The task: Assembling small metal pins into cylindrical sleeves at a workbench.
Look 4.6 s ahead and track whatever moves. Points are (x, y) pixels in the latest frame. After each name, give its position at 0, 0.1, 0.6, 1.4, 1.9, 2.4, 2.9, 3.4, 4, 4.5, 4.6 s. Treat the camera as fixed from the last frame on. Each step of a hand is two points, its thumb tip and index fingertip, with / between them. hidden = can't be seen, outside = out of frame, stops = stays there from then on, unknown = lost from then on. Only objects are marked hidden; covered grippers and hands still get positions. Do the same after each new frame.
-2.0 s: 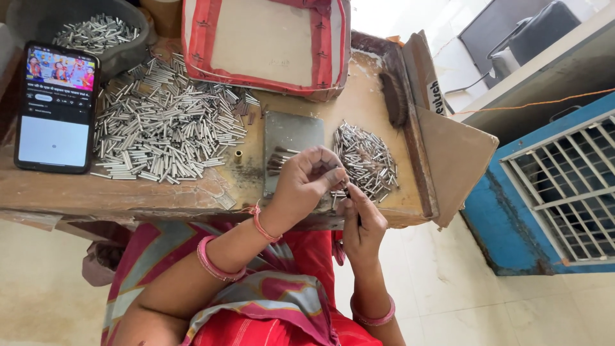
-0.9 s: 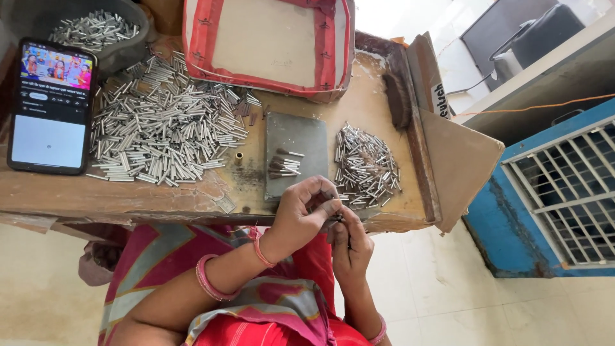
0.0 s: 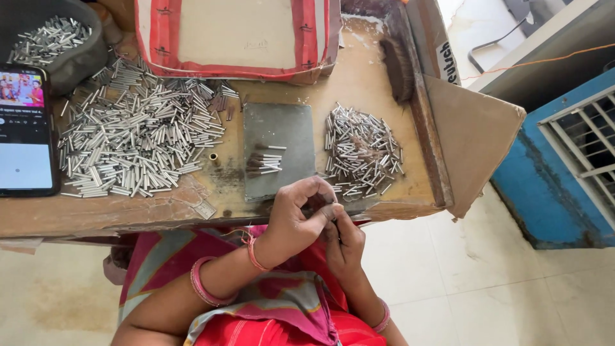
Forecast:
left hand: (337, 207)/(330, 205) (338, 208)/(332, 205) (343, 213)/(337, 211) (340, 230)/(337, 230) (336, 227)/(334, 223) (334, 226)/(330, 225) (339, 229)/(337, 225) (338, 236)/(335, 230) (340, 239)/(340, 234) (339, 241)/(333, 236) (336, 238)/(332, 232)
right hand: (330, 221)/(332, 202) (331, 221)/(331, 203) (332, 231)/(329, 219) (345, 236)/(346, 235) (339, 230)/(343, 229) (343, 235)/(344, 238) (341, 235)/(346, 234) (346, 241)/(346, 239) (352, 245)/(347, 244) (347, 243)/(343, 244) (344, 243)/(340, 242)

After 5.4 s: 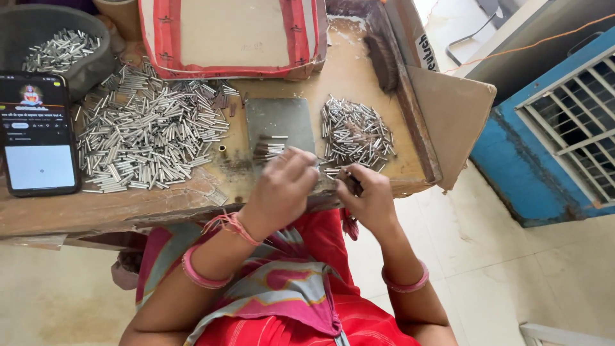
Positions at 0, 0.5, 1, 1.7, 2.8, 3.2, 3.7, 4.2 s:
small dark metal hand tool: (353, 184) (386, 165) (373, 193) (358, 225) (354, 233) (349, 233) (355, 217) (348, 216)
silver sleeve with brown bristles: (333, 170) (336, 192) (317, 189) (334, 215) (332, 219) (330, 220) (328, 210) (332, 220)
left hand: (309, 177)/(312, 177) (327, 182)/(330, 185) (315, 181)/(316, 180) (333, 215)/(335, 209) (331, 218)/(331, 213) (328, 214)/(328, 211) (329, 219)/(328, 213) (331, 227)/(331, 221)
right hand: (340, 180)/(343, 176) (369, 167)/(370, 149) (337, 202)/(330, 183) (338, 214)/(343, 210) (335, 228)/(339, 222) (334, 224)/(339, 221) (340, 210)/(346, 201) (340, 219)/(343, 207)

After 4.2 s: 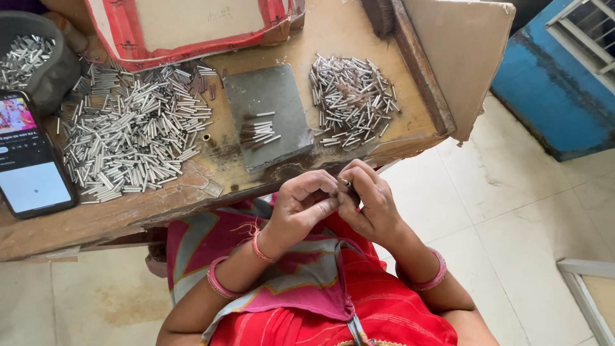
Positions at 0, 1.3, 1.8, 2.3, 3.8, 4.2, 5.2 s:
small dark metal hand tool: (351, 190) (345, 132) (353, 150) hidden (372, 200) (369, 199) (368, 196)
silver sleeve with brown bristles: (336, 194) (299, 144) hidden hidden hidden hidden hidden
silver sleeve with brown bristles: hidden hidden (331, 142) (344, 183) (348, 188) (341, 190) (345, 193)
left hand: (335, 203)/(333, 197) (291, 147)/(292, 144) (327, 168)/(327, 152) (335, 179)/(335, 174) (338, 189)/(340, 185) (333, 184)/(329, 180) (332, 195)/(325, 187)
right hand: (342, 194)/(343, 182) (329, 140)/(334, 133) (341, 154)/(335, 157) (363, 163)/(352, 149) (349, 190)/(355, 188) stops

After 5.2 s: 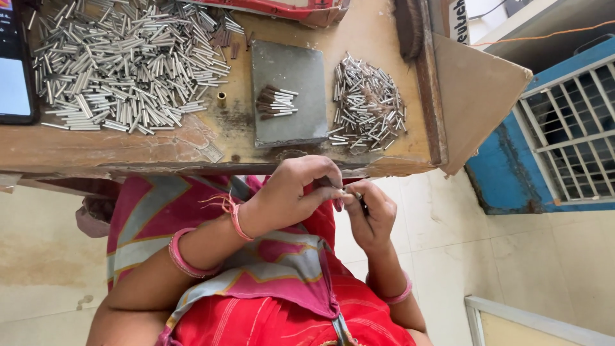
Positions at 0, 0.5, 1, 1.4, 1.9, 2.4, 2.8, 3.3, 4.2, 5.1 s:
small dark metal hand tool: (362, 203) (385, 164) (418, 163) (401, 168) (380, 185) (363, 199) (365, 217) (370, 215) (356, 224) (346, 214)
silver sleeve with brown bristles: (346, 194) (298, 110) hidden hidden hidden hidden hidden hidden hidden hidden
silver sleeve with brown bristles: hidden hidden (360, 149) (363, 178) (353, 173) (344, 176) (350, 200) (349, 196) (339, 204) hidden
left hand: (338, 193)/(334, 183) (294, 118)/(297, 108) (353, 150)/(359, 141) (359, 169)/(357, 170) (347, 162)/(344, 158) (342, 167)/(338, 164) (350, 191)/(349, 189) (347, 189)/(342, 186) (342, 190)/(343, 191) (342, 181)/(338, 181)
right hand: (345, 193)/(349, 192) (374, 156)/(375, 148) (387, 154)/(376, 149) (409, 173)/(398, 150) (350, 172)/(353, 143) (343, 189)/(347, 174) (344, 201)/(353, 200) (352, 200)/(359, 201) (339, 208)/(342, 207) (328, 208)/(330, 208)

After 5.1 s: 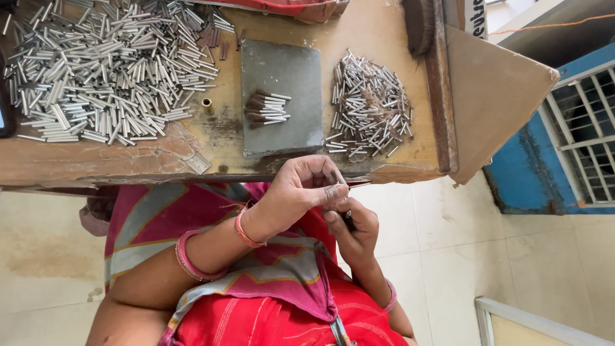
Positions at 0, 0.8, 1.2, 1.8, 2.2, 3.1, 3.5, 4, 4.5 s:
left hand: (343, 188)/(339, 188) (349, 199)/(344, 196) (348, 201)/(345, 197) (350, 205)/(345, 201) (350, 208)/(346, 205) stops
right hand: (330, 213)/(332, 213) (333, 207)/(334, 207) (336, 208)/(341, 213) (332, 212)/(333, 203) stops

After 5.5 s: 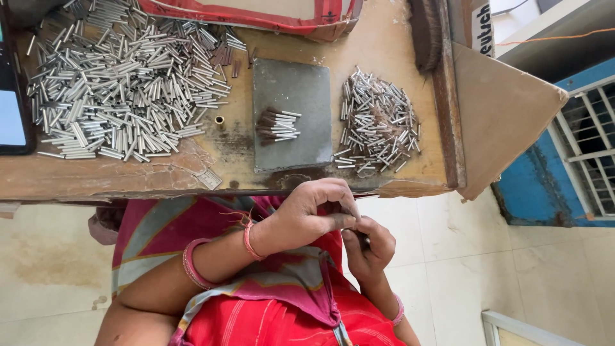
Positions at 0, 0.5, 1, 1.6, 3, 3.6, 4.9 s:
small dark metal hand tool: (364, 241) (368, 238) (382, 223) hidden (355, 170) (372, 210) (364, 229)
silver sleeve with brown bristles: (357, 224) (353, 220) (344, 209) hidden (281, 129) stops
silver sleeve with brown bristles: hidden hidden hidden (342, 172) (349, 165) (357, 196) (350, 209)
left hand: (350, 224)/(351, 219) (349, 215)/(348, 208) (335, 209)/(336, 201) (281, 132)/(282, 124) (350, 154)/(345, 154) (347, 193)/(347, 190) (348, 210)/(343, 204)
right hand: (345, 229)/(353, 226) (351, 224)/(355, 225) (367, 213)/(361, 216) (348, 179)/(348, 166) (355, 174)/(357, 144) (353, 194)/(352, 191) (350, 210)/(349, 207)

